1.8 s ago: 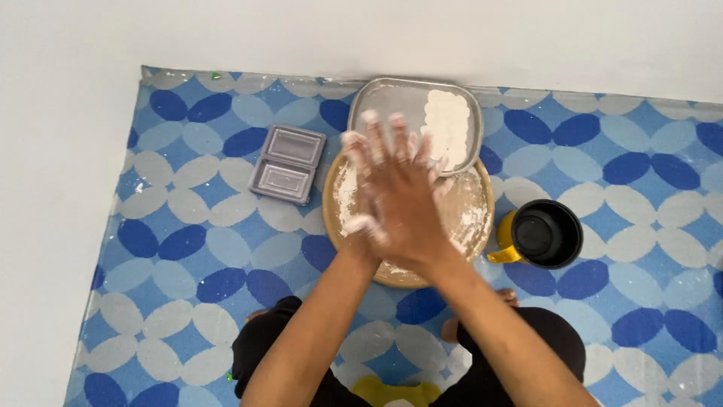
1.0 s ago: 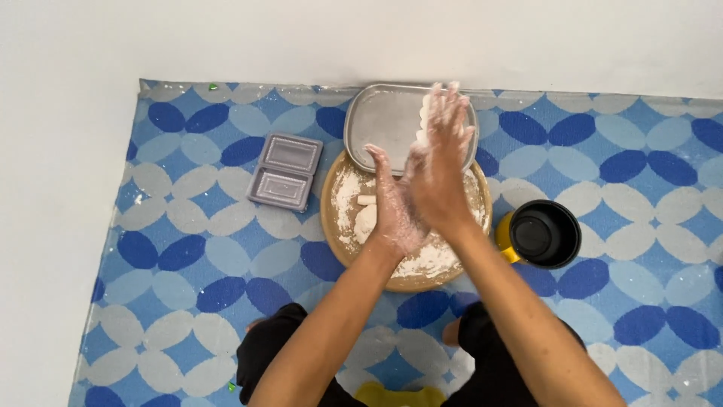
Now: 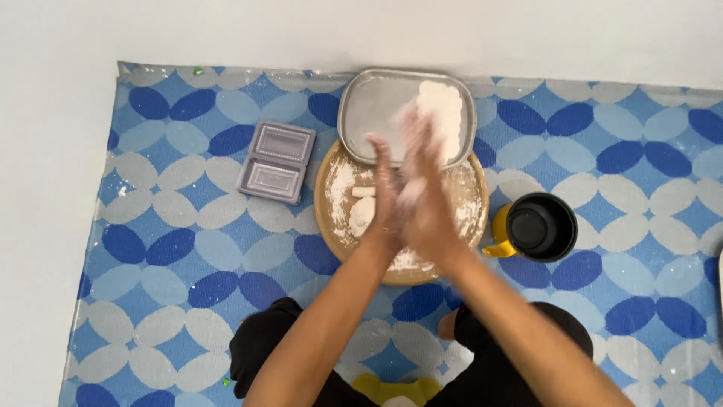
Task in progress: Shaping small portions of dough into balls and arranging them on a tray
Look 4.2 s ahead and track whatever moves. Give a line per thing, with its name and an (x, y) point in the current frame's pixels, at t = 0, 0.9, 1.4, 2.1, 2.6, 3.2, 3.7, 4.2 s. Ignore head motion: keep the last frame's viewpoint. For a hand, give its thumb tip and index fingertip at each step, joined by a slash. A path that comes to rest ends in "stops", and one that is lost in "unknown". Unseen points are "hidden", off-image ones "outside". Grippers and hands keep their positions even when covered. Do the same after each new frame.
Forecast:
left hand: (357, 126)/(419, 114) (403, 161)/(408, 111) (356, 164)/(383, 179) (361, 141)/(411, 111) (333, 136)/(409, 130) (343, 136)/(424, 134) (355, 139)/(441, 138) (375, 152)/(435, 156)
right hand: (392, 176)/(438, 139) (384, 185)/(380, 124) (378, 184)/(401, 106) (399, 162)/(425, 80) (400, 177)/(427, 82) (405, 152)/(431, 81) (483, 164)/(441, 84) (396, 180)/(417, 84)

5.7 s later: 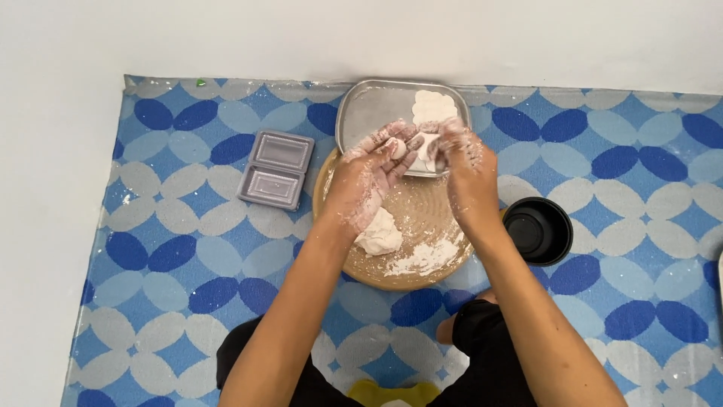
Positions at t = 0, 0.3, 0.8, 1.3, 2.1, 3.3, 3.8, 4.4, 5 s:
small white piece of dough: (396, 148) (402, 149) (418, 141) (415, 143) (408, 150) (405, 151) (405, 156) (407, 142) (420, 158)
left hand: (387, 148)/(394, 124) (392, 148)/(395, 127) (390, 154)/(391, 137) (366, 139)/(401, 141) (404, 165)/(395, 143) (409, 170)/(398, 141) (406, 166)/(389, 128) (397, 147)/(389, 123) (409, 174)/(403, 151)
right hand: (448, 123)/(427, 149) (394, 166)/(405, 135) (421, 152)/(427, 129) (419, 151)/(423, 129) (408, 159)/(417, 138) (427, 163)/(427, 142) (416, 160)/(417, 150) (405, 155)/(422, 133) (426, 153)/(427, 146)

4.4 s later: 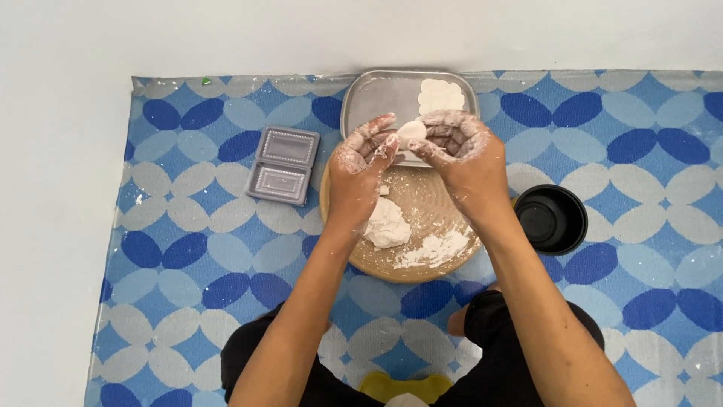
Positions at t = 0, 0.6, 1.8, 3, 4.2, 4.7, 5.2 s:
small white piece of dough: (411, 133) (425, 150) (415, 148) (406, 146) (412, 133) (415, 129) (407, 139)
left hand: (400, 139)/(392, 115) (413, 167)/(408, 144) (407, 158)/(399, 141) (389, 145)/(394, 135) (395, 155)/(395, 133) (404, 151)/(397, 128) (412, 148)/(393, 124)
right hand: (409, 147)/(427, 123) (431, 144)/(432, 137) (415, 154)/(430, 133) (418, 154)/(421, 134) (412, 143)/(428, 125) stops

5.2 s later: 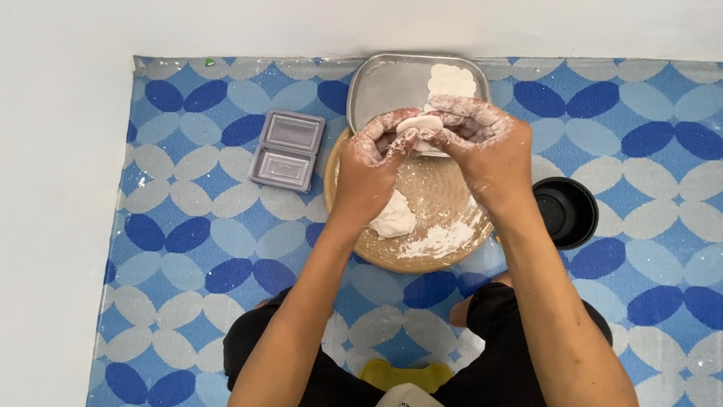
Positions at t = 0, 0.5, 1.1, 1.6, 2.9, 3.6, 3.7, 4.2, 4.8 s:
small white piece of dough: (420, 127) (426, 137) (435, 140) (425, 135) (418, 152) (424, 133) (422, 135) (422, 140) (419, 141)
left hand: (425, 136)/(405, 110) (409, 141)/(406, 127) (422, 150)/(402, 123) (408, 143)/(406, 124) (408, 138)/(408, 124) (409, 139)/(401, 117) (408, 142)/(398, 122) (411, 140)/(407, 127) (401, 139)/(402, 122)
right hand: (423, 135)/(442, 109) (428, 131)/(445, 117) (435, 127)/(442, 120) (439, 126)/(447, 114) (435, 135)/(451, 104) (432, 132)/(440, 118) (427, 131)/(440, 125) (437, 141)/(440, 128) (436, 139)/(444, 121)

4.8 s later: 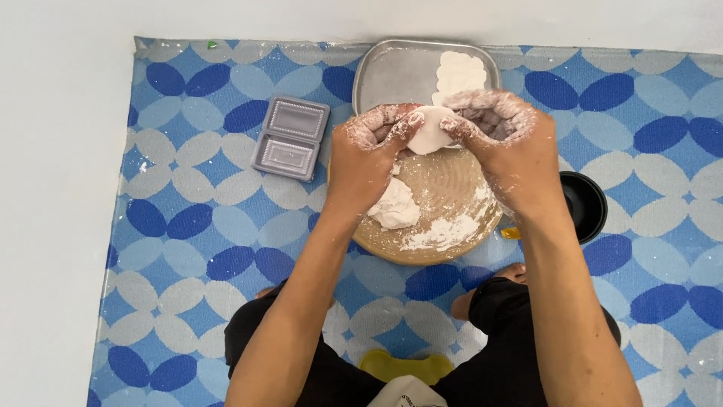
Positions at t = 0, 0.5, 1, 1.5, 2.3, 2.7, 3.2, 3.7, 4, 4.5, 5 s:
small white piece of dough: (429, 129) (423, 129) (425, 134) (410, 132) (422, 128) (425, 133) (423, 134) (426, 133) (419, 130) (426, 136) (427, 128)
left hand: (411, 126)/(412, 108) (411, 127)/(410, 111) (415, 135)/(409, 99) (392, 117)/(404, 90) (417, 135)/(400, 94) (416, 128)/(399, 93) (418, 131)/(393, 96) (418, 128)/(397, 91) (406, 119)/(394, 89) (413, 132)/(409, 115) (412, 124)/(388, 106)
right hand: (448, 127)/(457, 108) (451, 127)/(453, 94) (446, 124)/(452, 108) (439, 129)/(448, 91) (437, 132)/(430, 115) (433, 129)/(440, 113) (429, 129)/(449, 101) (434, 124)/(447, 102) (430, 135)/(439, 117) (440, 129)/(439, 115) (446, 116)/(450, 105)

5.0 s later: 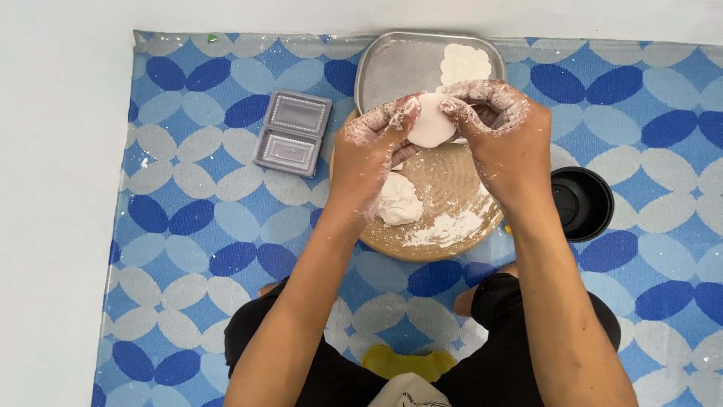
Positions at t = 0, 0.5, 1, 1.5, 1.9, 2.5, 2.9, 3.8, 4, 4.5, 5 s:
small white piece of dough: (429, 120) (422, 121) hidden hidden hidden hidden (408, 104) (487, 112) (485, 111) (479, 111) (473, 111)
left hand: (414, 116)/(390, 97) (415, 113)/(405, 95) (396, 142)/(410, 97) (401, 141)/(411, 102) (415, 135)/(422, 103) (437, 129)/(430, 84) (410, 115)/(408, 86) (452, 140)/(442, 83) (414, 144)/(447, 106) (419, 123)/(424, 93) (366, 101)/(408, 92)
right hand: (449, 108)/(453, 95) (433, 115)/(442, 98) (429, 147)/(412, 101) (426, 125)/(431, 62) (429, 143)/(410, 94) (529, 83)/(480, 106) (525, 90)/(428, 118) (561, 68)/(511, 119) (546, 75)/(438, 76) (426, 135)/(426, 73) (483, 78)/(463, 80)

